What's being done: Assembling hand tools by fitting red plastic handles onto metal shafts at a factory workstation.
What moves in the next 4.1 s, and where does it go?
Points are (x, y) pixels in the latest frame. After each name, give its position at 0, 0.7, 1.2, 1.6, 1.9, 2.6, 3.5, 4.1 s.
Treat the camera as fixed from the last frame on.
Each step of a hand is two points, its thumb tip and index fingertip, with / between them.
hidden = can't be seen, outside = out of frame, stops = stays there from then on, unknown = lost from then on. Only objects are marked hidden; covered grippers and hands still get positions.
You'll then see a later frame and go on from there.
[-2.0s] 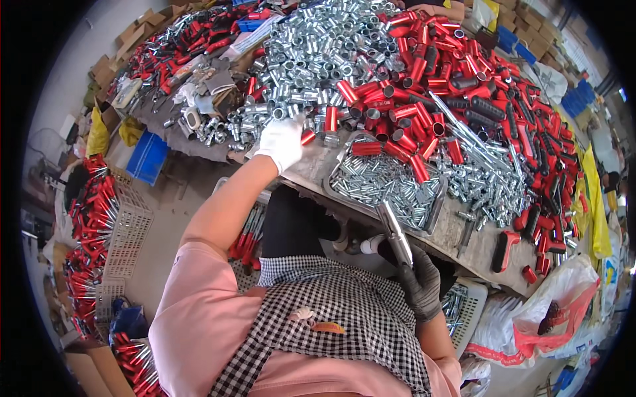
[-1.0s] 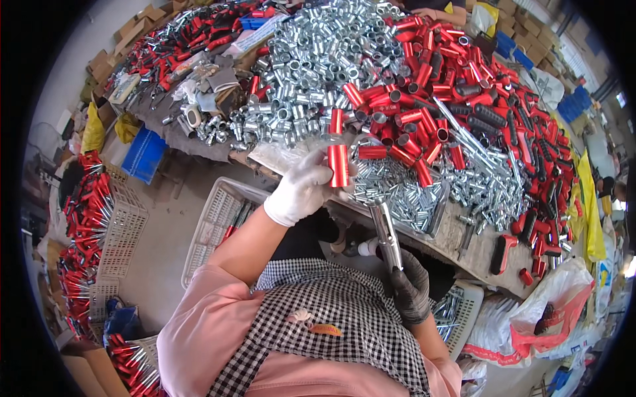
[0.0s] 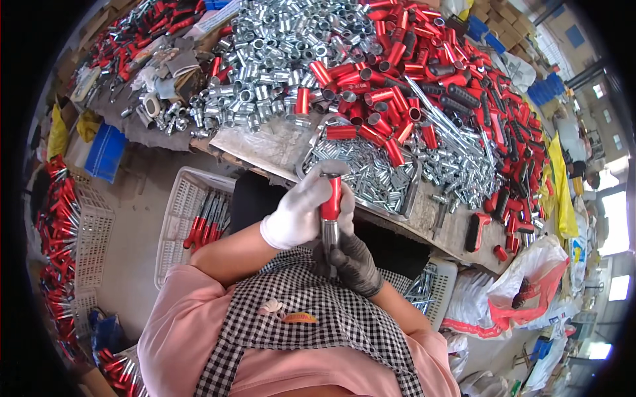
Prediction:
steel barrel tube: (330, 236) (307, 259) (300, 261) (299, 263) (299, 265) hidden hidden hidden
red cylindrical sleeve: (331, 197) (325, 212) (315, 209) (314, 209) (316, 211) (333, 203) (324, 197) (323, 210)
red and black pistol-grip handle: hidden hidden hidden hidden hidden hidden (447, 101) (429, 216)
black coil spring: hidden hidden hidden hidden hidden (362, 195) (342, 193) (353, 210)
left hand: (331, 193)/(347, 173) (332, 234)/(334, 233) (326, 232)/(325, 235) (325, 230)/(324, 234) (328, 232)/(325, 234) (334, 219)/(337, 200) (328, 212)/(324, 197) (315, 216)/(311, 207)
right hand: (337, 253)/(319, 233) (385, 181)/(384, 175) (370, 140)/(371, 138) (368, 151)/(371, 144) (362, 146)/(364, 136) (362, 202)/(361, 187) (450, 91)/(459, 98) (436, 219)/(424, 193)

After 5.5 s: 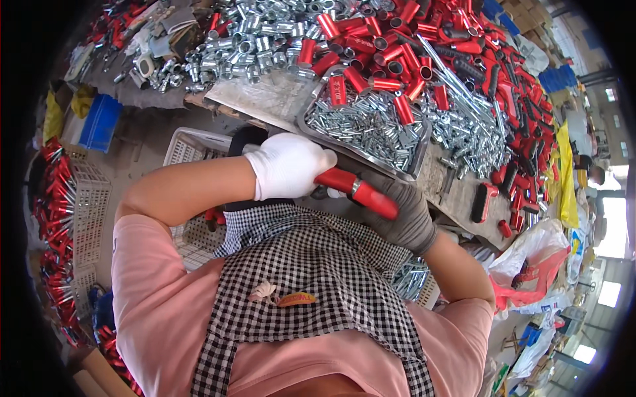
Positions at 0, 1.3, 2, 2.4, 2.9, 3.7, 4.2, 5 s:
red cylindrical sleeve: (336, 179) (332, 201) (330, 216) (325, 223) (333, 195) (338, 196) (336, 192) (333, 214)
red and black pistol-grip handle: (377, 200) (367, 218) (383, 212) (379, 218) (370, 211) (378, 216) (375, 220) (385, 209)
left hand: (314, 180)/(314, 169) (315, 202)/(316, 198) (310, 235)/(306, 226) (305, 244)/(302, 235) (318, 199)/(312, 193) (316, 191)/(309, 184) (314, 189)/(307, 181) (308, 220)/(306, 209)
right hand: (368, 213)/(360, 181) (358, 232)/(353, 199) (373, 227)/(354, 213) (367, 236)/(348, 222) (360, 217)/(350, 186) (371, 224)/(363, 195) (368, 225)/(359, 206) (371, 221)/(361, 200)

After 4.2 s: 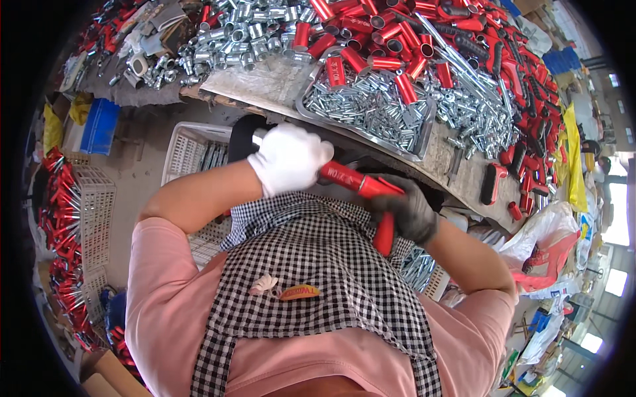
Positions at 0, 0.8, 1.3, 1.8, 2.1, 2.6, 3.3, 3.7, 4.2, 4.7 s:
steel barrel tube: hidden (311, 195) (302, 195) (293, 195) (295, 167) (306, 86) (311, 174) (320, 182) hidden hidden
red cylindrical sleeve: (341, 176) (338, 199) (334, 200) (338, 196) (334, 165) (334, 129) (278, 199) hidden hidden hidden
red and black pistol-grip handle: (383, 203) (393, 192) (390, 189) (392, 183) (370, 183) (356, 174) (266, 208) (259, 219) hidden hidden
small steel nozzle: hidden hidden hidden hidden hidden hidden hidden (448, 128) (315, 159) (323, 158)
left hand: (318, 174)/(311, 166) (313, 206)/(311, 195) (313, 216)/(310, 205) (311, 217)/(312, 209) (314, 157)/(307, 148) (289, 57)/(305, 61) (298, 216)/(302, 210) (335, 188)/(344, 182) (319, 179)/(317, 148) (325, 186)/(317, 159)
right hand: (375, 209)/(366, 189) (379, 205)/(368, 184) (378, 203)/(365, 183) (380, 198)/(364, 183) (358, 197)/(356, 170) (344, 175)/(360, 139) (433, 140)/(447, 122) (451, 130)/(443, 122) (315, 167)/(301, 152) (312, 58)/(309, 53)

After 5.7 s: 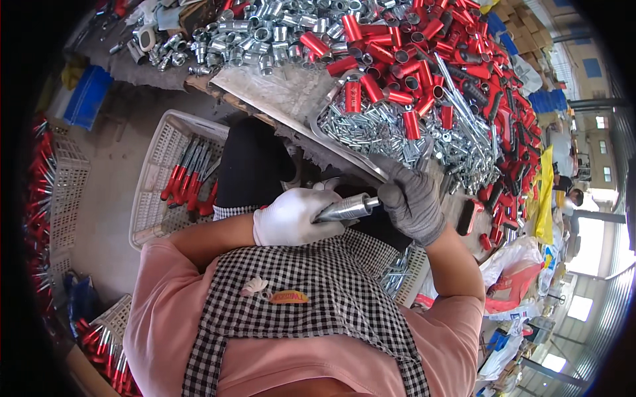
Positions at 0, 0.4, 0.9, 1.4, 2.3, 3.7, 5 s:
steel barrel tube: (329, 212) (327, 216) (326, 216) (314, 215) (295, 162) hidden (316, 187)
red cylindrical sleeve: hidden hidden hidden hidden (327, 191) hidden (340, 207)
red and black pistol-grip handle: hidden hidden hidden hidden (359, 223) (340, 223) (379, 220)
small steel nozzle: (373, 201) (371, 207) (368, 209) (351, 206) (254, 116) hidden hidden
silver threaded cap: (355, 206) (353, 210) (351, 212) (339, 211) (266, 127) hidden (297, 172)
left hand: (338, 232)/(342, 208) (336, 235)/(337, 213) (335, 236)/(335, 217) (316, 238)/(322, 217) (307, 139)/(308, 151) (336, 186)/(344, 191) (295, 148)/(320, 155)
right hand: (364, 204)/(367, 154) (364, 212)/(367, 164) (350, 229)/(349, 193) (326, 250)/(320, 198) (346, 249)/(352, 201) (340, 203)/(339, 197) (366, 232)/(350, 214)

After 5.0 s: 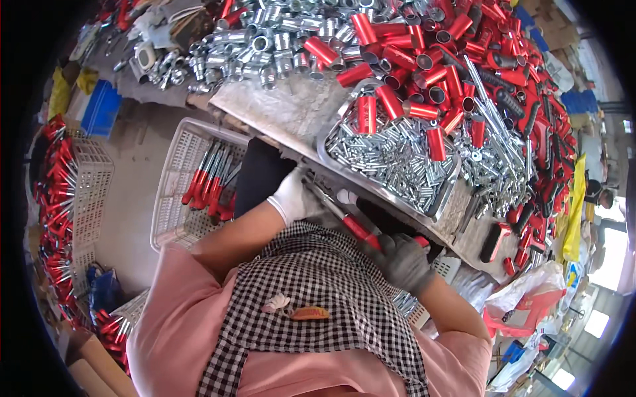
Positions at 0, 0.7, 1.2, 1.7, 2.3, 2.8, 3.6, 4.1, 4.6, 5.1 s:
steel barrel tube: (331, 205) (200, 183) (222, 205) hidden hidden hidden hidden hidden hidden hidden
red cylindrical sleeve: (356, 227) (228, 200) (225, 216) hidden hidden hidden hidden hidden hidden hidden
red and black pistol-grip handle: (395, 244) (270, 239) (223, 233) (218, 195) hidden hidden hidden hidden hidden hidden
small steel nozzle: hidden (159, 164) (218, 185) hidden hidden hidden hidden hidden hidden hidden
silver threaded cap: (312, 188) (173, 170) (220, 193) hidden hidden hidden hidden hidden hidden hidden
slim steel rod: hidden hidden hidden hidden hidden hidden (366, 203) (411, 215) (457, 198) (456, 180)
left hand: (309, 162)/(337, 169) (173, 160)/(200, 156) (234, 237)/(235, 228) (222, 205)/(221, 203) (230, 186)/(230, 184) (290, 163)/(293, 159) (367, 200)/(377, 177) (402, 236)/(435, 200) (428, 168)/(441, 149) (396, 3)/outside
right hand: (381, 255)/(364, 237) (269, 209)/(250, 216) (335, 221)/(327, 218) (329, 239)/(332, 225) (424, 213)/(421, 189) (494, 145)/(499, 134) (361, 237)/(354, 216) (397, 234)/(397, 202) (451, 213)/(457, 188) (444, 197)/(446, 184)

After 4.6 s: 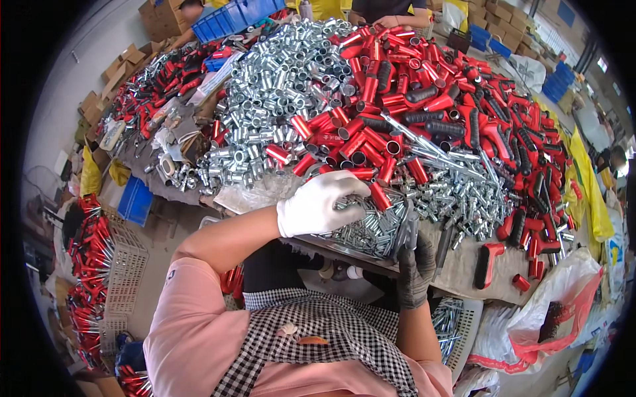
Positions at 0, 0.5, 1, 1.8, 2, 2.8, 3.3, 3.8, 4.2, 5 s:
slim steel rod: (411, 234) (419, 222) (411, 225) (357, 299) (425, 266) hidden hidden hidden hidden hidden
steel barrel tube: hidden hidden (333, 112) (349, 280) (437, 242) (384, 211) (395, 184) (394, 186) (397, 190) (386, 194)
left hand: (359, 214)/(366, 196) (325, 95)/(326, 77) (322, 105)/(322, 97) (346, 305)/(354, 268) (323, 233)/(317, 210) (337, 210)/(338, 191) (338, 216)/(341, 198) (350, 225)/(351, 196) (366, 220)/(355, 196) (352, 217)/(353, 214)
right hand: (406, 249)/(412, 227) (409, 240)/(412, 228) (404, 242)/(408, 231) (349, 309)/(354, 273) (439, 261)/(419, 251) (384, 238)/(380, 230) (388, 204)/(389, 193) (385, 210)/(388, 200) (379, 215)/(388, 195) (371, 220)/(388, 203)

